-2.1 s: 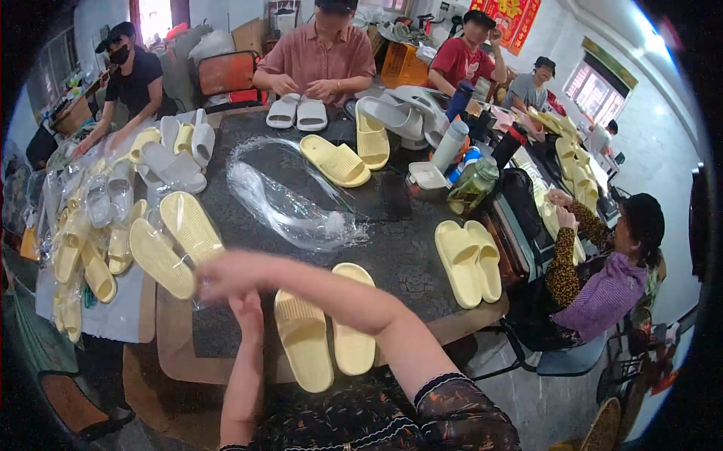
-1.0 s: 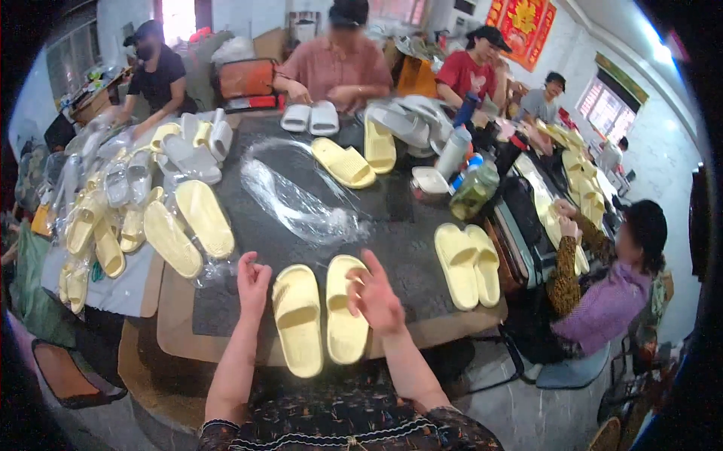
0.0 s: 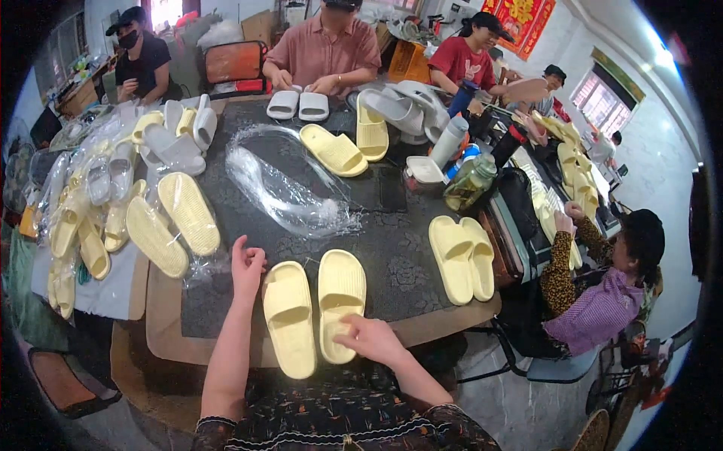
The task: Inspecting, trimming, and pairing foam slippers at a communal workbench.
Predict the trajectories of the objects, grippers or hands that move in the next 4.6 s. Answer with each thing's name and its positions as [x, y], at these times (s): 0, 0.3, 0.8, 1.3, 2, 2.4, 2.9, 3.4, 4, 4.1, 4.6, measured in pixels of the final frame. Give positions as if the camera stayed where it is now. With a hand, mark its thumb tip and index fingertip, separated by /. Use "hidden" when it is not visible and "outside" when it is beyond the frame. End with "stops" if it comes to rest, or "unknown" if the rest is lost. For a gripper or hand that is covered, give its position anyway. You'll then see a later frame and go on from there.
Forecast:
pair of yellow foam slippers: [315, 312] [313, 316] [378, 287] [476, 233] [458, 249] stops
left hand: [261, 252]/[247, 238] [258, 257]/[245, 241] [260, 254]/[253, 240] [266, 257]/[259, 244] [272, 260]/[265, 246] [267, 261]/[262, 248] [290, 276]/[289, 262] [296, 284]/[293, 265] [295, 286]/[291, 265] [294, 285]/[291, 265] [300, 276]/[298, 259]
right hand: [337, 334]/[346, 319] [305, 314]/[327, 305] [385, 289]/[393, 287] [480, 235]/[494, 231] [344, 274]/[347, 266] [343, 273]/[345, 266] [352, 263]/[353, 258] [329, 247]/[333, 228] [374, 220]/[372, 220] [373, 220]/[372, 221] [382, 217]/[380, 218]

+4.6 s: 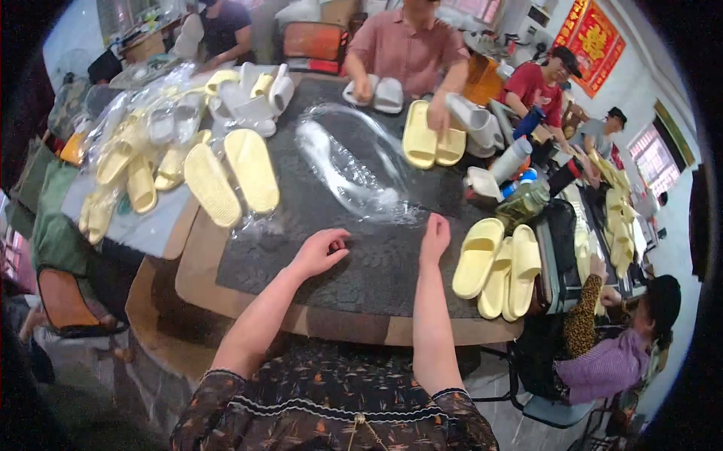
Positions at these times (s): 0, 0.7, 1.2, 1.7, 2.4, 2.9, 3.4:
left hand: [346, 253]/[348, 237] [341, 255]/[343, 239] [340, 256]/[341, 241] [352, 268]/[353, 239] [296, 137]/[289, 132] [331, 282]/[330, 267] [376, 293]/[383, 249]
right hand: [434, 216]/[431, 217] [428, 216]/[426, 216] [423, 218]/[430, 214] [414, 207]/[424, 195] [410, 257]/[407, 265] [395, 229]/[391, 228] [445, 171]/[445, 165]

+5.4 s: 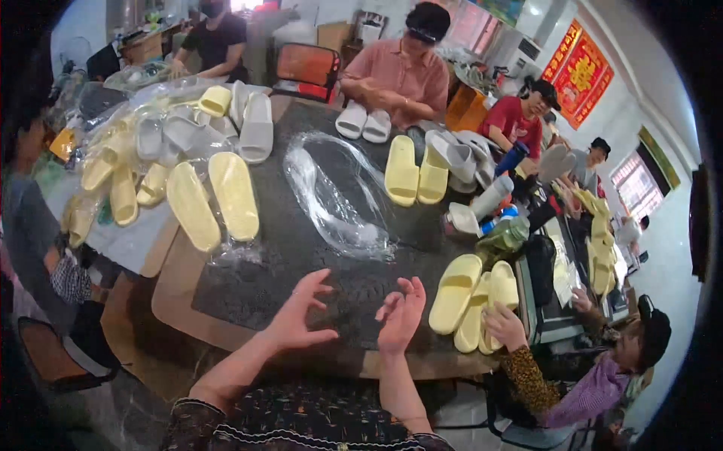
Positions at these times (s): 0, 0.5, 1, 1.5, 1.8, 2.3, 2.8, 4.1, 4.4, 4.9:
bagged pair of yellow slippers: [214, 201] [214, 201] [207, 195] [185, 179] [185, 195] stops
grey foam slipper: [256, 126] [256, 126] [256, 126] [256, 126] [256, 126] [258, 123] [229, 60] [272, 292] [277, 293] [318, 334]
grey foam slipper: [238, 104] [238, 104] [238, 104] [238, 104] [238, 104] [238, 104] [304, 121] [327, 329] [338, 327] [351, 326]
left hand: [338, 333]/[328, 274] [293, 290]/[285, 254] [249, 214]/[229, 181] [168, 195]/[158, 167] [233, 182]/[232, 145] [253, 150]/[254, 125] [237, 77]/[228, 71] [265, 309]/[268, 294] [273, 299]/[275, 267] [320, 316]/[324, 281]
right hand: [410, 293]/[413, 279] [384, 286]/[386, 283] [361, 287]/[362, 284] [360, 281]/[360, 279] [359, 288]/[360, 287] [355, 292]/[357, 290] [357, 288]/[362, 282] [342, 326]/[354, 309] [356, 336]/[366, 321] [368, 336]/[380, 324]

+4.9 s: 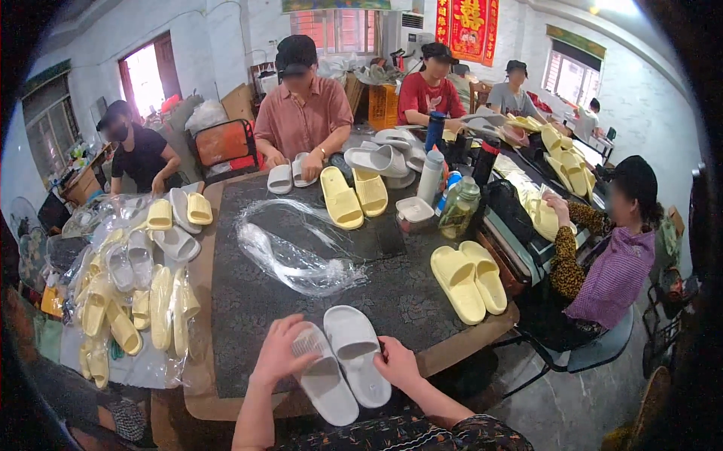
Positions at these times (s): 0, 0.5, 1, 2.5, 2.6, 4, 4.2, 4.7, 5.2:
left hand: [322, 358]/[310, 328] [336, 323]/[329, 323] [320, 312]/[320, 312] [337, 338]/[338, 327] [336, 338]/[338, 327] [315, 317]/[315, 316] [313, 318]/[313, 317] [318, 322]/[319, 322] [321, 326]/[321, 324]
right hand: [377, 355]/[382, 340] [374, 355]/[380, 337] [367, 262]/[365, 265] [349, 286]/[357, 264] [358, 274]/[366, 253] [350, 297]/[346, 297] [334, 309]/[334, 299] [332, 315]/[334, 315] [327, 323]/[330, 320]

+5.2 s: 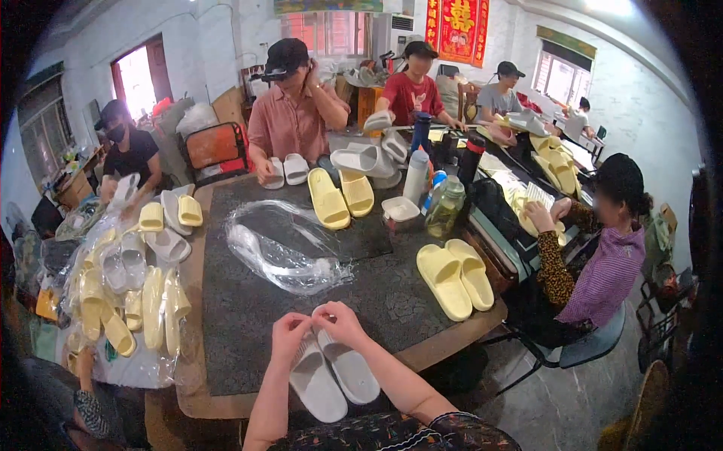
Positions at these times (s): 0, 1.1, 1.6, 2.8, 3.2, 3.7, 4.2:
left hand: [310, 322]/[310, 320] [308, 321]/[307, 323] [307, 319]/[305, 319] [306, 294]/[304, 294] [312, 325]/[310, 323] [304, 314]/[304, 313] [299, 312]/[300, 313]
right hand: [316, 320]/[319, 316] [319, 313]/[322, 313] [325, 305]/[325, 304] [373, 251]/[365, 248] [344, 356]/[343, 356] [338, 264]/[338, 264] [317, 316]/[315, 312]

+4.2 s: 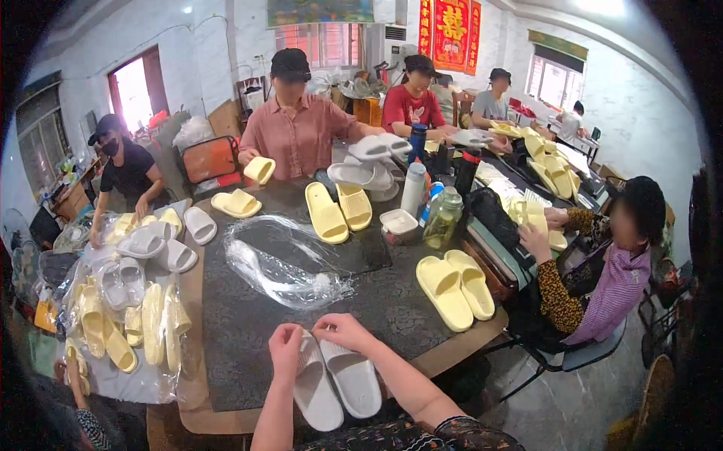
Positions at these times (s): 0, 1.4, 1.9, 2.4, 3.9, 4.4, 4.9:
grey foam slipper: [314, 382] [314, 382] [314, 382] [314, 382] [438, 294] [433, 289] [433, 289]
grey foam slipper: [351, 372] [351, 372] [351, 372] [351, 372] [470, 284] [465, 287] [465, 287]
left hand: [300, 329]/[300, 330] [308, 332]/[308, 331] [312, 332]/[311, 331] [293, 324]/[292, 317] [262, 360]/[261, 358] [260, 361]/[259, 359] [273, 350]/[271, 346]
right hand: [318, 333]/[316, 329] [324, 328]/[325, 327] [325, 326]/[325, 325] [338, 354]/[340, 353] [453, 289]/[465, 288] [420, 282]/[447, 259] [352, 327]/[353, 312]

